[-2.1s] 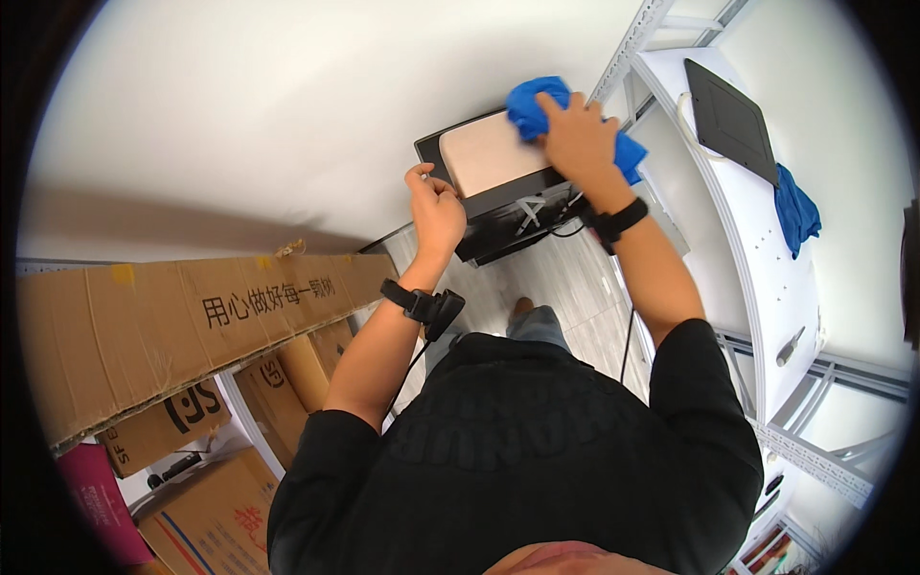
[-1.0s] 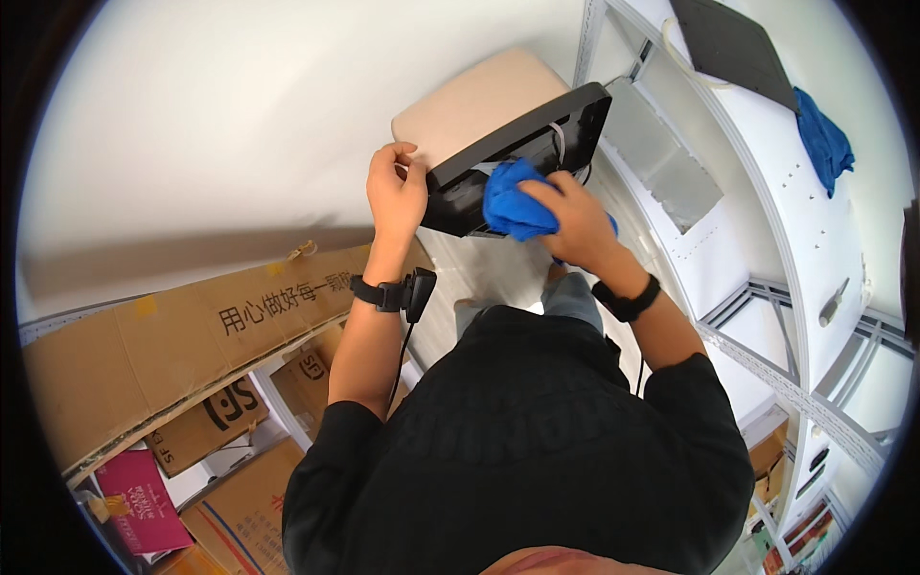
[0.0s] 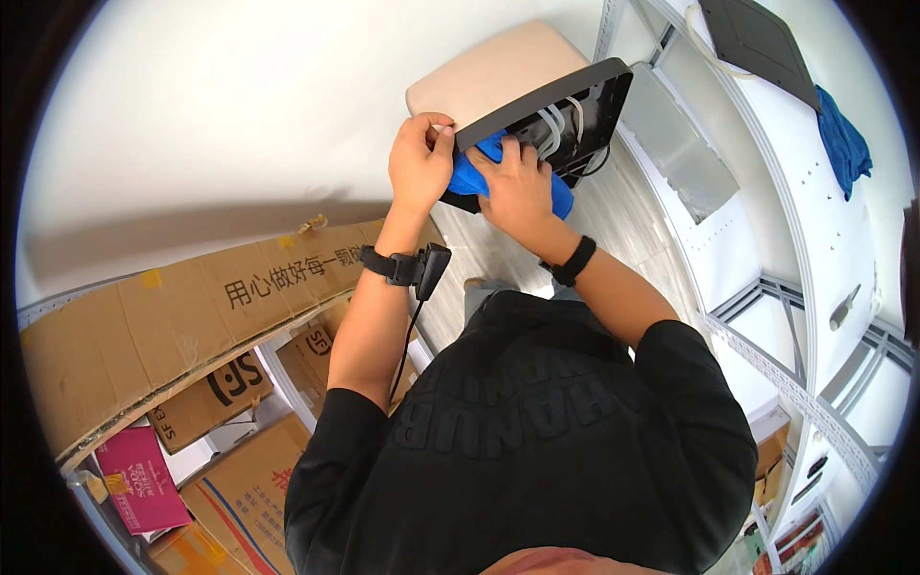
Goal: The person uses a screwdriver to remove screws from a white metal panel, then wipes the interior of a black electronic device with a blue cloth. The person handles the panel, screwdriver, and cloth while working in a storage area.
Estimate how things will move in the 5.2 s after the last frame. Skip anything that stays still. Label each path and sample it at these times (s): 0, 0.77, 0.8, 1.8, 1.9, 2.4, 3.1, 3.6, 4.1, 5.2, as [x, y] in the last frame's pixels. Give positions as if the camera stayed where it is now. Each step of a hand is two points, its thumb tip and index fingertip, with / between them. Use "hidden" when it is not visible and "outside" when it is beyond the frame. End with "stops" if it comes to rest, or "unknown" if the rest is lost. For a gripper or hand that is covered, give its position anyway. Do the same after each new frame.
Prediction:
blue cleaning cloth: [474, 170] [488, 164] [480, 169] [503, 153] [510, 150] [488, 170] [604, 150] [587, 151] [520, 141] [519, 133]
left hand: [448, 131]/[448, 125] [453, 130]/[451, 125] [453, 130]/[451, 124] [450, 131]/[451, 128] [452, 130]/[453, 127] [447, 127]/[444, 128] [558, 164]/[560, 116] [538, 154]/[532, 111] [509, 173]/[494, 143] [500, 171]/[500, 134]
right hand: [491, 187]/[470, 148] [508, 173]/[503, 145] [498, 179]/[493, 153] [520, 163]/[514, 134] [523, 156]/[521, 130] [514, 188]/[483, 152] [625, 183]/[607, 132] [610, 182]/[589, 133] [541, 152]/[524, 106] [536, 141]/[529, 106]

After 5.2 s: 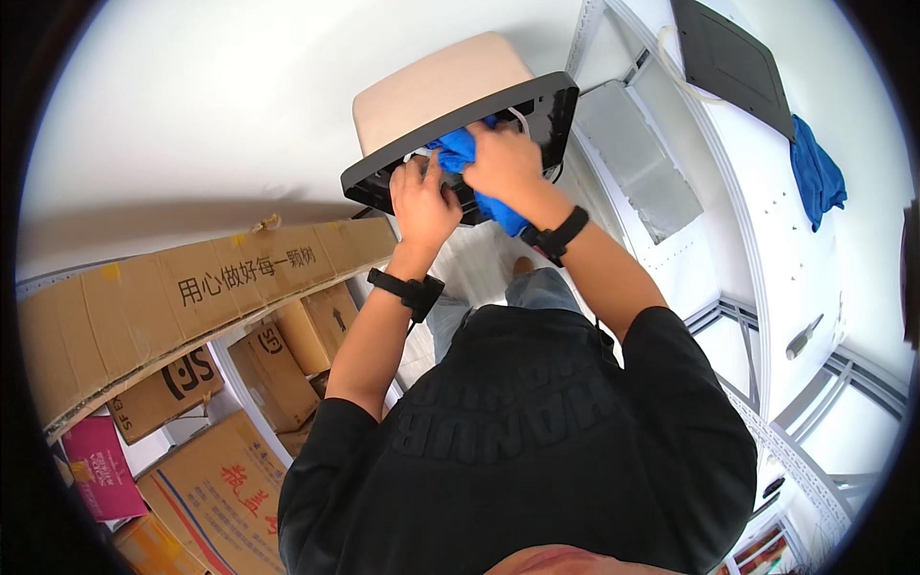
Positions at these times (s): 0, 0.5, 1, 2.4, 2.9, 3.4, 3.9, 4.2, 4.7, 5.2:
blue cleaning cloth: [460, 151] [490, 147] [528, 171] [544, 140] [545, 140] [545, 161] [537, 152] [541, 151] [538, 174] [537, 169]
left hand: [440, 188]/[440, 151] [444, 189]/[443, 147] [474, 180]/[480, 133] [511, 126]/[508, 85] [515, 127]/[509, 88] [519, 133]/[512, 91] [517, 133]/[510, 91] [520, 137]/[516, 91] [512, 140]/[510, 92] [516, 147]/[515, 94]
right hand: [477, 159]/[473, 123] [507, 164]/[495, 113] [548, 203]/[533, 144] [555, 167]/[565, 119] [554, 169]/[565, 117] [557, 189]/[560, 140] [553, 176]/[561, 131] [553, 174]/[561, 130] [549, 192]/[554, 147] [544, 183]/[553, 137]

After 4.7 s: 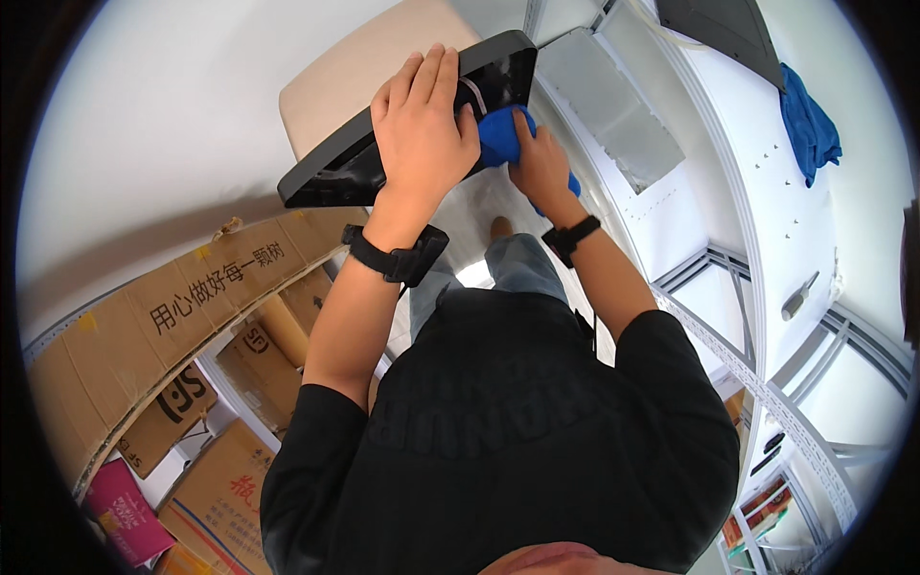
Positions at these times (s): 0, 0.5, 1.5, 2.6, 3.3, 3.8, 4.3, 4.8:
blue cleaning cloth: [500, 137] [499, 131] [501, 139] [444, 202] [354, 219] [359, 229] [368, 210] [370, 212]
right hand: [515, 155]/[514, 106] [508, 145]/[513, 94] [519, 157]/[515, 112] [478, 208]/[439, 163] [379, 204]/[334, 182] [395, 220]/[340, 199] [399, 200]/[350, 183] [396, 202]/[353, 185]

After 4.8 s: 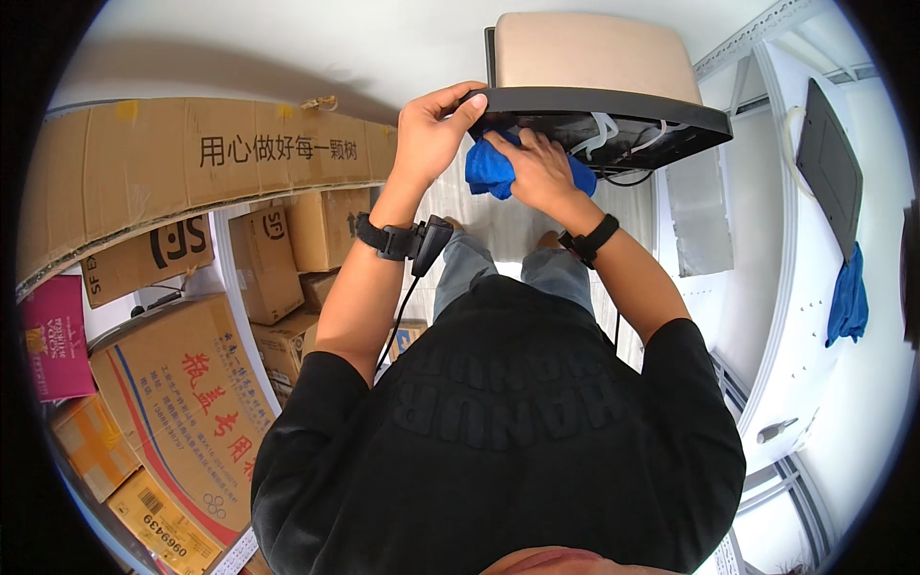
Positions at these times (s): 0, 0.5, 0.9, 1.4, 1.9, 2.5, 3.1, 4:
blue cleaning cloth: [492, 167] [513, 190] [495, 175] [497, 185] [502, 178] [508, 192] [504, 180] [521, 184]
right hand: [521, 172]/[491, 134] [538, 201]/[507, 163] [516, 182]/[495, 146] [522, 197]/[495, 161] [522, 175]/[502, 153] [527, 201]/[509, 171] [518, 198]/[514, 157] [537, 202]/[536, 160]

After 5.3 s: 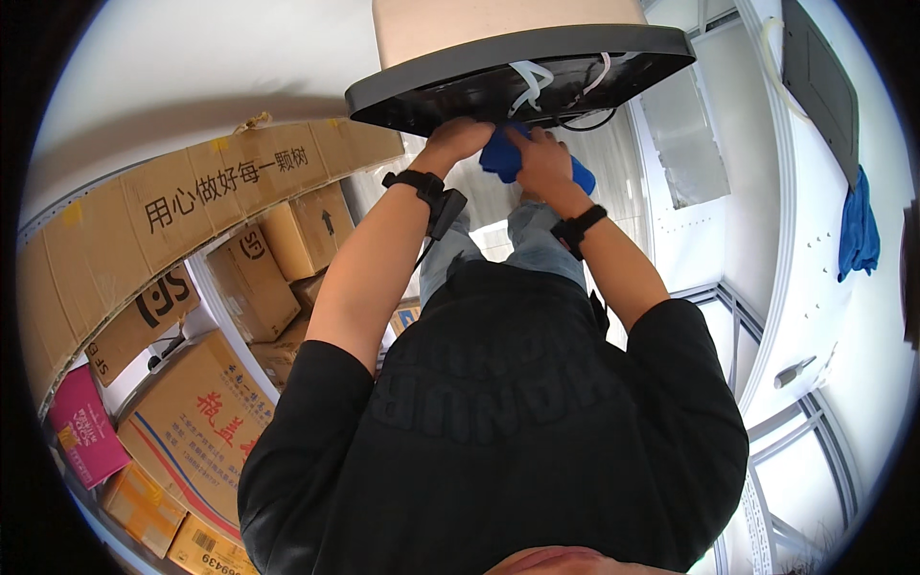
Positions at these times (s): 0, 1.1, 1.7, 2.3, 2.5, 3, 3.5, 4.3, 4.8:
blue cleaning cloth: [505, 154] [504, 138] [514, 136] [519, 140] [522, 140] [512, 133] [546, 133] [557, 133] [563, 123]
left hand: [489, 126]/[479, 129] [496, 122]/[483, 125] [498, 115]/[487, 116] [500, 113]/[488, 115] [503, 114]/[487, 115] [501, 118]/[487, 122] [504, 122]/[482, 124] stops
right hand: [522, 164]/[510, 125] [521, 155]/[518, 108] [534, 153]/[530, 108] [535, 152]/[530, 104] [536, 156]/[533, 109] [526, 150]/[525, 104] [561, 157]/[557, 111] [574, 154]/[571, 110] [581, 139]/[576, 100]

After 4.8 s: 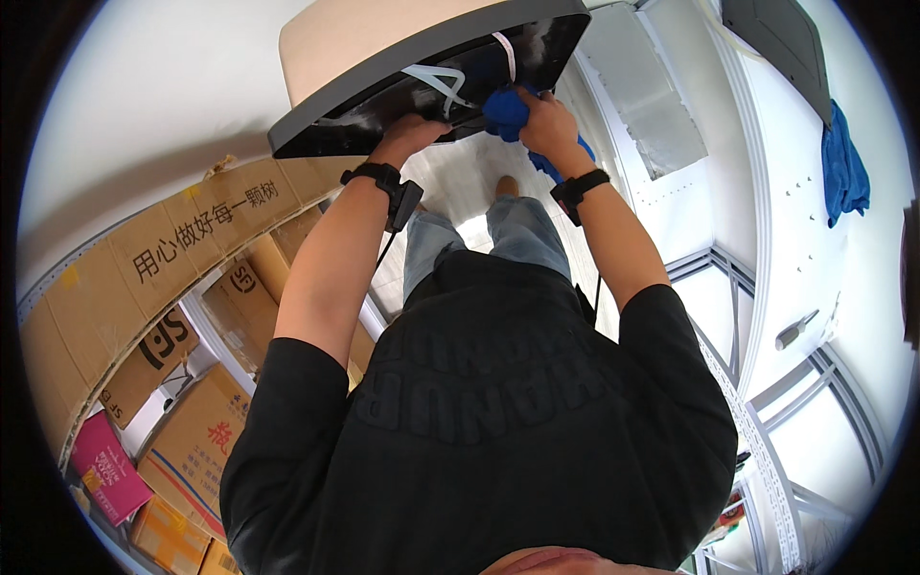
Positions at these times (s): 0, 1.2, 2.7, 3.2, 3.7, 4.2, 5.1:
blue cleaning cloth: [506, 114] [522, 114] [404, 148] [468, 117] [425, 136] [499, 109] [518, 99]
left hand: [451, 126]/[428, 133] [441, 127]/[427, 130] [429, 166]/[380, 143] [428, 146]/[402, 131] [422, 150]/[397, 128] [421, 131]/[404, 127] [486, 110]/[497, 105]
right hand: [527, 126]/[515, 88] [542, 132]/[533, 87] [417, 147]/[402, 143] [481, 118]/[469, 107] [445, 134]/[428, 124] [511, 113]/[510, 95] [533, 101]/[522, 87]

